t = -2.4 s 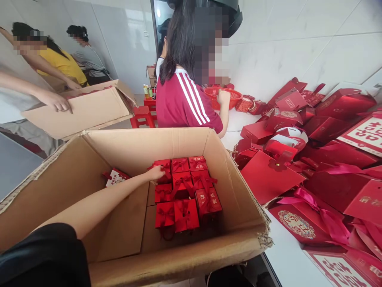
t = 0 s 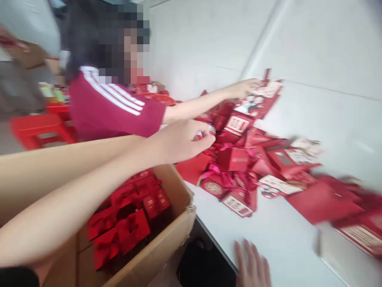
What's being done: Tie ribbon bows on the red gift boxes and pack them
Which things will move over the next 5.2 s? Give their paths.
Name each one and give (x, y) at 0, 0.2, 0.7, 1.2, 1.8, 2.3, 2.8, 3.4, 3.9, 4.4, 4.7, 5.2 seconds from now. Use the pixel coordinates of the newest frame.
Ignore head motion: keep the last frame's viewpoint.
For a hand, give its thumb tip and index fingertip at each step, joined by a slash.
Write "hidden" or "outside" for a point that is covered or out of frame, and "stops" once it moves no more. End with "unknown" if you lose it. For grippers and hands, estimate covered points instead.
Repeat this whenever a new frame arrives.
left hand: (214, 143)/(204, 154) (323, 231)/(319, 238) (309, 258)/(300, 248) outside outside outside outside outside outside outside outside outside
right hand: (246, 266)/(238, 243) (240, 258)/(234, 231) outside outside outside outside outside outside outside outside outside unknown

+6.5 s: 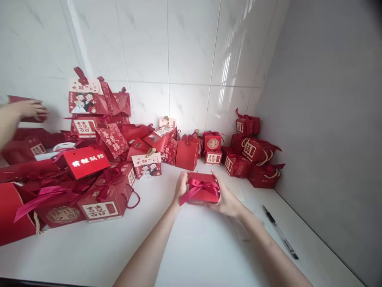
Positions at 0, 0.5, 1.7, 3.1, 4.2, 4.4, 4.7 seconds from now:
right hand: (206, 207)/(211, 171) (207, 204)/(210, 171) (185, 208)/(189, 223) (214, 202)/(221, 207) (220, 213)/(224, 215) (217, 209)/(223, 212) (224, 176)/(226, 195)

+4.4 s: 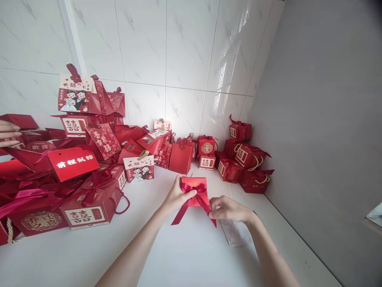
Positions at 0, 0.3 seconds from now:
right hand: (208, 212)/(214, 215) (217, 179)/(218, 198)

